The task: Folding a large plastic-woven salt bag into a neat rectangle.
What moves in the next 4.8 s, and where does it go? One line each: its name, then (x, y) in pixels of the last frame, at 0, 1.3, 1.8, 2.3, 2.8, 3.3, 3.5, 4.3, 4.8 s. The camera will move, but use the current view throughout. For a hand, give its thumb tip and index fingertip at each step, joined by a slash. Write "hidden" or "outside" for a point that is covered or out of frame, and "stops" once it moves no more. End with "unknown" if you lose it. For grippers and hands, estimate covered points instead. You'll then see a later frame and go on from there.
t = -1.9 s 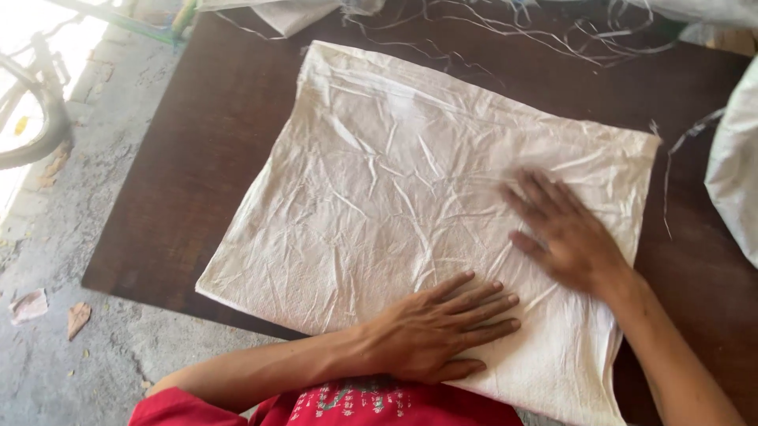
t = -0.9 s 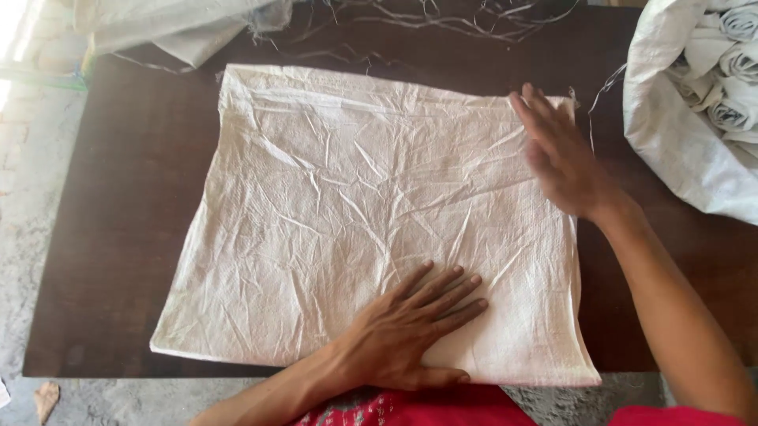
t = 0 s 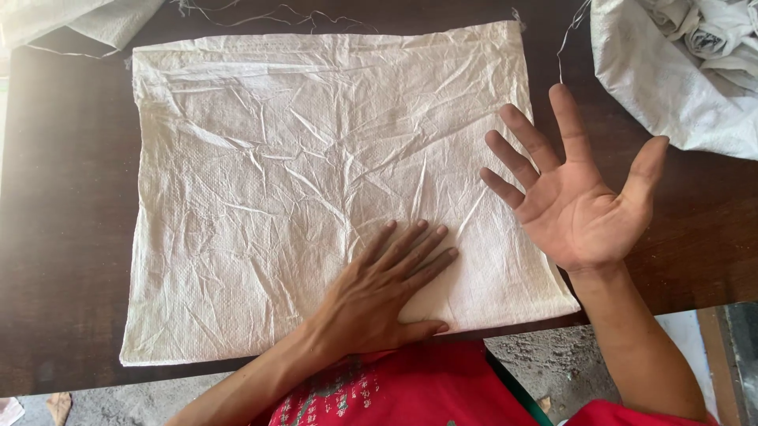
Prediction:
white woven plastic salt bag: (341, 195) (322, 165) (325, 169) (382, 169) (368, 166) (346, 161) (332, 159) (341, 169) (347, 176)
left hand: (447, 329)/(455, 245) (368, 308)/(359, 276) (350, 300)/(349, 282) (373, 326)/(373, 299) (391, 339)/(401, 302) (434, 316)/(443, 283) (451, 313)/(453, 287) (271, 280)/(256, 273) (286, 294)/(262, 280)
right hand: (667, 144)/(553, 91) (520, 256)/(550, 231) (523, 273)/(548, 244) (613, 239)/(658, 222) (506, 222)/(543, 195) (289, 329)/(258, 317) (286, 329)/(251, 315) (295, 351)/(273, 336) (395, 299)/(388, 249)

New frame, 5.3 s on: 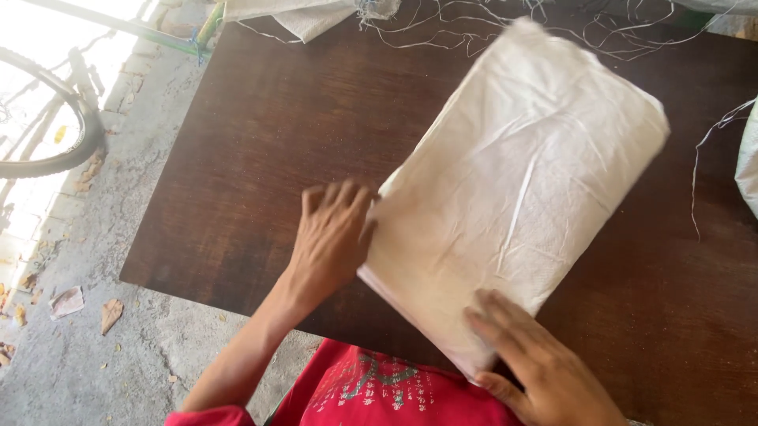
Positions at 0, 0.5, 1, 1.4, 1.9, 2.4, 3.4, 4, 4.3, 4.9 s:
white woven plastic salt bag: (509, 195) (475, 179) (459, 186) (452, 191) (478, 245) (471, 245) (473, 240) (462, 249) (459, 254) (464, 228)
left hand: (371, 223)/(372, 196) (418, 259)/(406, 208) (407, 261)/(380, 205) (403, 262)/(374, 203) (399, 263)/(377, 199) (389, 255)/(365, 197) (378, 247)/(348, 195) (379, 212)/(356, 153) (377, 213)/(358, 152) (373, 210)/(344, 156)
right hand: (481, 378)/(471, 302) (379, 362)/(371, 315) (441, 279)/(432, 220) (473, 243)/(467, 188) (503, 303)/(516, 241) (556, 259)/(573, 197) (528, 184)/(538, 134) (532, 226)/(545, 172) (537, 256)/(552, 197) (525, 269)/(530, 204)

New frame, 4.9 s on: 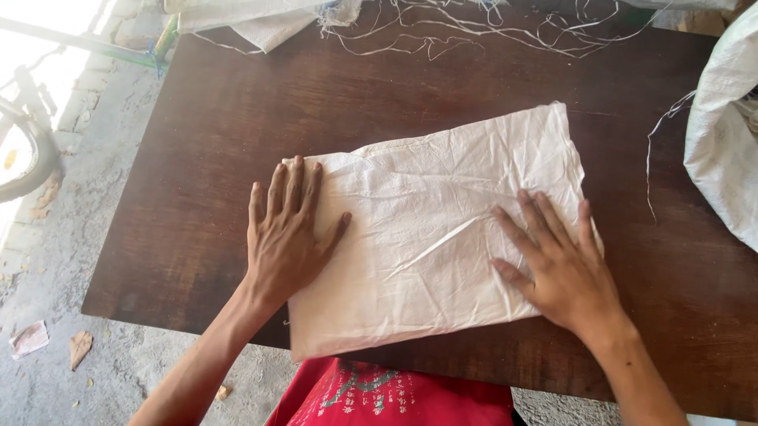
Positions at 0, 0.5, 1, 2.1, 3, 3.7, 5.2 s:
white woven plastic salt bag: (438, 231) (497, 202) (488, 196) (469, 195) (471, 200) (468, 195) (465, 203)
left hand: (347, 218)/(314, 164) (363, 283)/(367, 247) (354, 304)/(369, 286) (367, 316)/(376, 298) (364, 278)/(365, 268) (363, 278)/(366, 264) (415, 319)/(415, 294)
right hand: (499, 268)/(500, 205) (547, 181)/(557, 138) (484, 365)/(469, 312) (543, 352)/(539, 324) (557, 327)/(561, 311) (479, 343)/(474, 289) (482, 339)/(489, 314)

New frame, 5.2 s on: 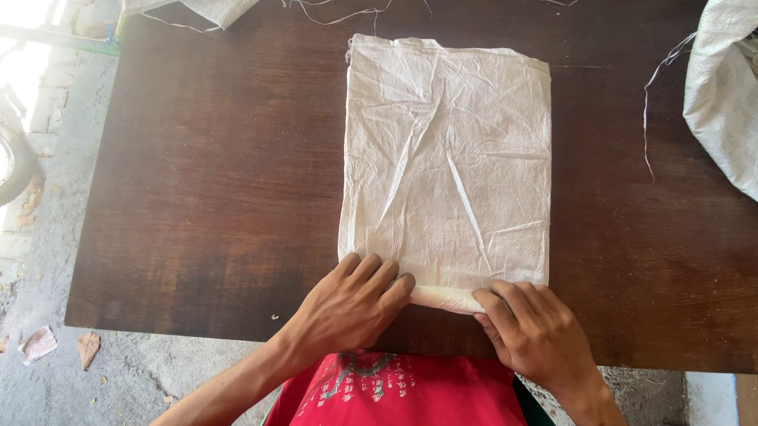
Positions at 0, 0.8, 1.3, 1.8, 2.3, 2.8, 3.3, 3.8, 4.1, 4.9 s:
white woven plastic salt bag: (448, 178) (443, 177) (441, 176) (441, 172) (433, 191) (431, 192) (432, 185) stops
left hand: (402, 304)/(401, 279) (413, 310)/(396, 277) (408, 307)/(403, 277) (405, 300)/(399, 268) (408, 307)/(388, 282) (403, 317)/(391, 288) (398, 296)/(384, 279) (400, 283)/(383, 271) (415, 306)/(386, 271) (405, 288)/(398, 264)
right hand: (476, 317)/(481, 291) (477, 298)/(498, 280) (474, 302)/(487, 281) (469, 315)/(484, 277) (460, 315)/(472, 292) (466, 314)/(469, 289) (465, 302)/(473, 285) (462, 309)/(465, 271) (458, 303)/(465, 275) (457, 303)/(460, 266)

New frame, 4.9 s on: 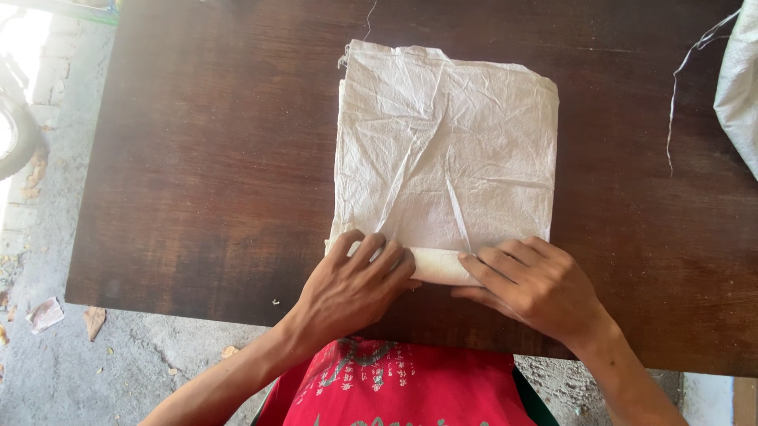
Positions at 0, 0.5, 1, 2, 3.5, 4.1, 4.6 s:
white woven plastic salt bag: (445, 172) (445, 181) (445, 191) (442, 188) (447, 201) (442, 215) (441, 210)
left hand: (410, 284)/(404, 258) (427, 288)/(398, 249) (422, 293)/(398, 259) (421, 285)/(398, 260) (418, 283)/(421, 267) (436, 305)/(419, 264) (418, 281)/(415, 272)
right hand: (463, 299)/(468, 262) (461, 283)/(469, 262) (461, 293)/(460, 266) (452, 299)/(454, 267) (450, 302)/(458, 253) (446, 303)/(455, 261) (444, 300)/(455, 258)

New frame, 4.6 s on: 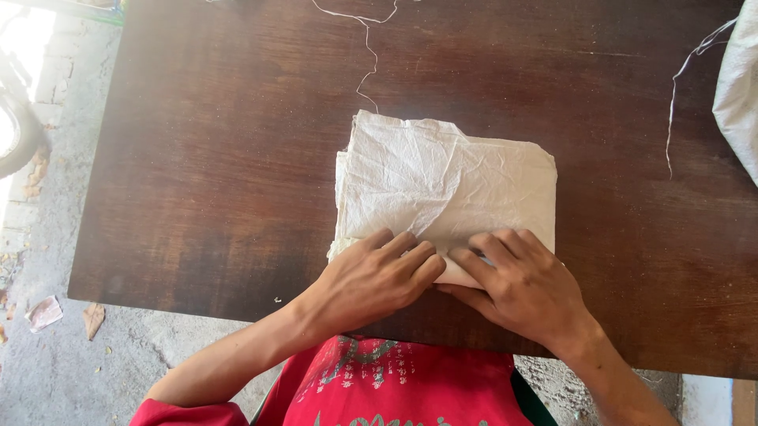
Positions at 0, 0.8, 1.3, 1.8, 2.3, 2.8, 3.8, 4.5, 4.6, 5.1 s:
white woven plastic salt bag: (445, 207) (443, 235) (443, 231) (443, 235) (442, 234) (445, 230) (450, 217) (451, 206) (453, 204) (451, 198)
left hand: (422, 276)/(420, 267) (431, 305)/(427, 265) (435, 301)/(434, 262) (427, 280)/(424, 262) (444, 306)/(437, 255) (438, 264)/(423, 246) (440, 248)/(433, 215) (449, 226)/(438, 190) (450, 229)/(442, 189) (432, 212)/(460, 182)
right hand: (447, 296)/(458, 255) (444, 316)/(461, 268) (446, 296)/(459, 263) (456, 296)/(460, 260) (450, 285)/(461, 254) (455, 291)/(460, 247) (457, 273)/(467, 217) (459, 258)/(479, 190) (462, 256)/(481, 189) (463, 245)/(476, 178)

